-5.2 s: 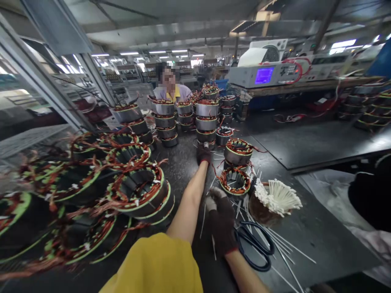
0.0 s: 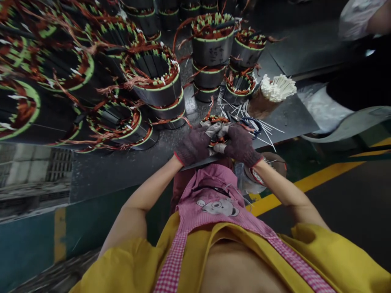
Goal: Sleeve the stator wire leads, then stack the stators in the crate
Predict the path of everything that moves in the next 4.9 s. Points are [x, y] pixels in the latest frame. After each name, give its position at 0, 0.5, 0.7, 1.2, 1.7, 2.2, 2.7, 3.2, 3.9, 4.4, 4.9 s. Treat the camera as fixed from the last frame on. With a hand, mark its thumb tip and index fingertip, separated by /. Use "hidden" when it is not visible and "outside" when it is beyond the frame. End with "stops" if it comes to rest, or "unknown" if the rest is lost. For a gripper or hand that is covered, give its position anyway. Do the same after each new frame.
copper-wound stator: [216, 133] [208, 133] [206, 131] [205, 133] [207, 129] [207, 129] [207, 129] [208, 128] [207, 128] [209, 129] [212, 133]
thin white sleeve: hidden hidden hidden [283, 100] [228, 136] [225, 148] [223, 141] [221, 140] hidden hidden hidden
left hand: [220, 149]/[222, 128] [215, 144]/[215, 132] [212, 144]/[213, 139] [208, 142]/[213, 138] [217, 141]/[214, 132] [217, 141]/[213, 130] [216, 137]/[214, 130] [216, 138]/[217, 137] [217, 141]/[216, 136] [222, 140]/[220, 136] [208, 142]/[212, 147]
right hand: [214, 146]/[219, 140] [241, 129]/[239, 124] [279, 105]/[276, 102] [287, 99]/[284, 100] [238, 164]/[236, 163] [234, 172]/[232, 169] [224, 144]/[222, 144] [219, 139]/[220, 144] [224, 142]/[220, 139] [241, 128]/[235, 116] [222, 143]/[217, 143]

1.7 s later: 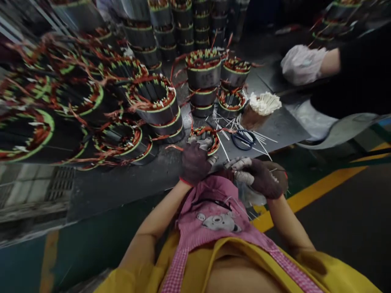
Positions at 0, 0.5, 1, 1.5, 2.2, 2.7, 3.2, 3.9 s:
thin white sleeve: [223, 149] [221, 161] [219, 154] [217, 153] hidden hidden hidden [239, 137]
left hand: [214, 154]/[211, 145] [214, 154]/[210, 144] [213, 150]/[211, 144] [213, 151]/[214, 150] [214, 154]/[213, 149] [218, 152]/[217, 149] [205, 155]/[209, 159] [212, 158]/[212, 156]
right hand: [234, 175]/[232, 174] [230, 184]/[229, 181] [219, 157]/[218, 156] [215, 152]/[217, 156] [219, 155]/[217, 152] [234, 141]/[227, 131] [218, 156]/[214, 156] [279, 113]/[273, 112]

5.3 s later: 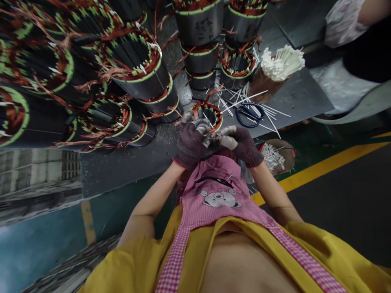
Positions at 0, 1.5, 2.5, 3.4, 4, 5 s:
thin white sleeve: [244, 100] [245, 101] [245, 103] [237, 100] [212, 77] [211, 75]
thin white sleeve: hidden hidden hidden hidden [279, 107] [218, 143]
left hand: [209, 136]/[208, 130] [217, 129]/[213, 132] [198, 120]/[195, 111] [204, 134]/[204, 128] [212, 134]/[208, 126] [210, 134]/[208, 126]
right hand: [218, 141]/[216, 142] [224, 124]/[226, 133] [225, 121]/[224, 121] [271, 91]/[269, 90] [252, 117]/[252, 114] [227, 170]/[228, 168]

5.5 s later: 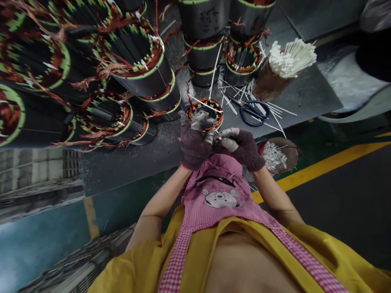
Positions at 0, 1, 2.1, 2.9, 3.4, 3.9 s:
dark-handled scissors: [252, 112] hidden [251, 109] [266, 109] [256, 116] hidden
left hand: [210, 129]/[210, 119] [216, 127]/[215, 125] [213, 125]/[211, 119] [219, 130]/[210, 116] [214, 133]/[214, 128] [211, 136]/[211, 130]
right hand: [220, 140]/[217, 139] [226, 121]/[224, 127] [253, 116]/[258, 114] [257, 120]/[266, 112] [255, 122]/[258, 118] unknown

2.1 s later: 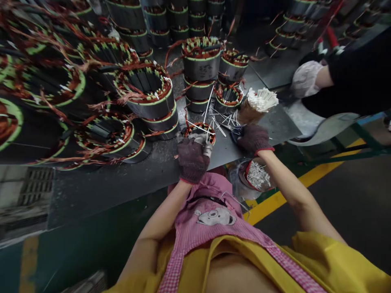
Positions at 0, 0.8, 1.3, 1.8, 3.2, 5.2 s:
copper-wound stator: [200, 138] [199, 141] [199, 142] [200, 144] [160, 134] hidden
copper-wound stator: [201, 59] [201, 59] [201, 59] [201, 59] [201, 59] [211, 91]
dark-handled scissors: [237, 133] [250, 134] [242, 139] hidden [244, 137] [244, 137]
left hand: [207, 146]/[205, 141] [212, 150]/[204, 138] [207, 153]/[207, 148] [205, 156]/[205, 150] [170, 141]/[166, 134] [209, 106]/[202, 111]

